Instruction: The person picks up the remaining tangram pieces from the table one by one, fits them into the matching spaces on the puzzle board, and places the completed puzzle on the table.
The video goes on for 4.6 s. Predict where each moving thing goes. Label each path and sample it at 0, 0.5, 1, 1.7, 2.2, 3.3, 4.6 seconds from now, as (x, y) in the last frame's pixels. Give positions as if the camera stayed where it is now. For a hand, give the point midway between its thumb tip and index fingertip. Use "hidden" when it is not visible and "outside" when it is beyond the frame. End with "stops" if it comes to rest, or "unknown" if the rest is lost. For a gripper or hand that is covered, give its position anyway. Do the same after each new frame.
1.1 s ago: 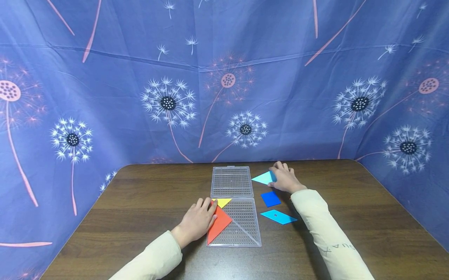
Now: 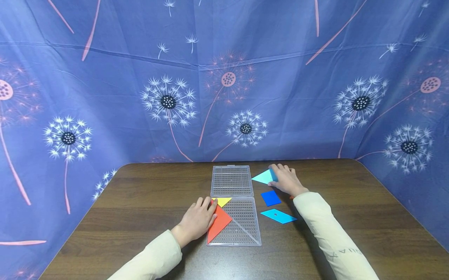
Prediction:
large turquoise triangle tangram piece: (269, 177) (269, 178) (269, 178) (270, 178) (268, 179) (260, 191) (242, 216)
right hand: (274, 176) (275, 174) (276, 172) (277, 172) (276, 174) (266, 184) (247, 208)

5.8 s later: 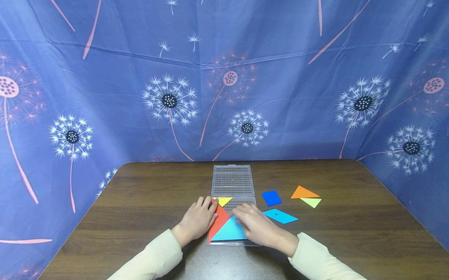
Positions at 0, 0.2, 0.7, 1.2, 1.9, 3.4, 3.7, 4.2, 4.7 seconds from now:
right hand: (237, 221) (236, 222) (235, 225) (235, 225) (235, 226) (237, 232) (237, 232) (239, 229) (246, 222)

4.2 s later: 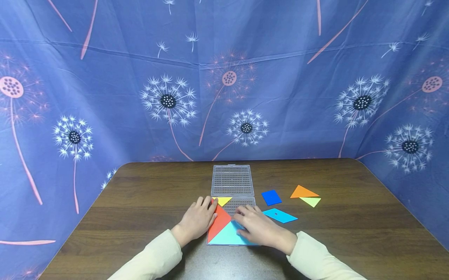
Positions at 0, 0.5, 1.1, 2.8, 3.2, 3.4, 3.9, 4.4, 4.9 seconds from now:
sky-blue parallelogram tangram piece: (280, 215) (280, 215) (280, 215) (280, 215) (273, 214) stops
right hand: (238, 229) (245, 222) (258, 215) (276, 217) stops

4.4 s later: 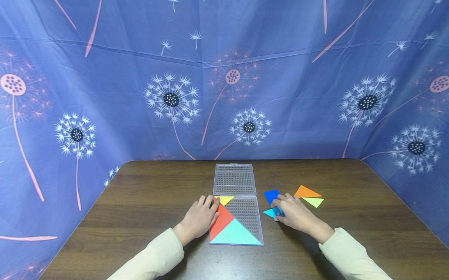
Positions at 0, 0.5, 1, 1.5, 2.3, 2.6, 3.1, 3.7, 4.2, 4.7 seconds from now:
sky-blue parallelogram tangram piece: (276, 213) (275, 214) (275, 213) (275, 211) (270, 205) (267, 206) (262, 206) (257, 209) (254, 212) (253, 218)
right hand: (279, 216) (278, 216) (278, 215) (278, 210) (272, 201) (269, 200) (264, 201) (257, 202) (253, 202) (251, 205)

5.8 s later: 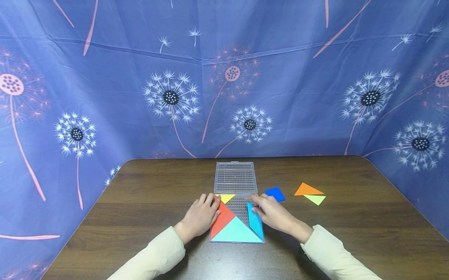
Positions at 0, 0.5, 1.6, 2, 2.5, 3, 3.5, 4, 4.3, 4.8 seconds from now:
right hand: (253, 207) (253, 210) (255, 214) stops

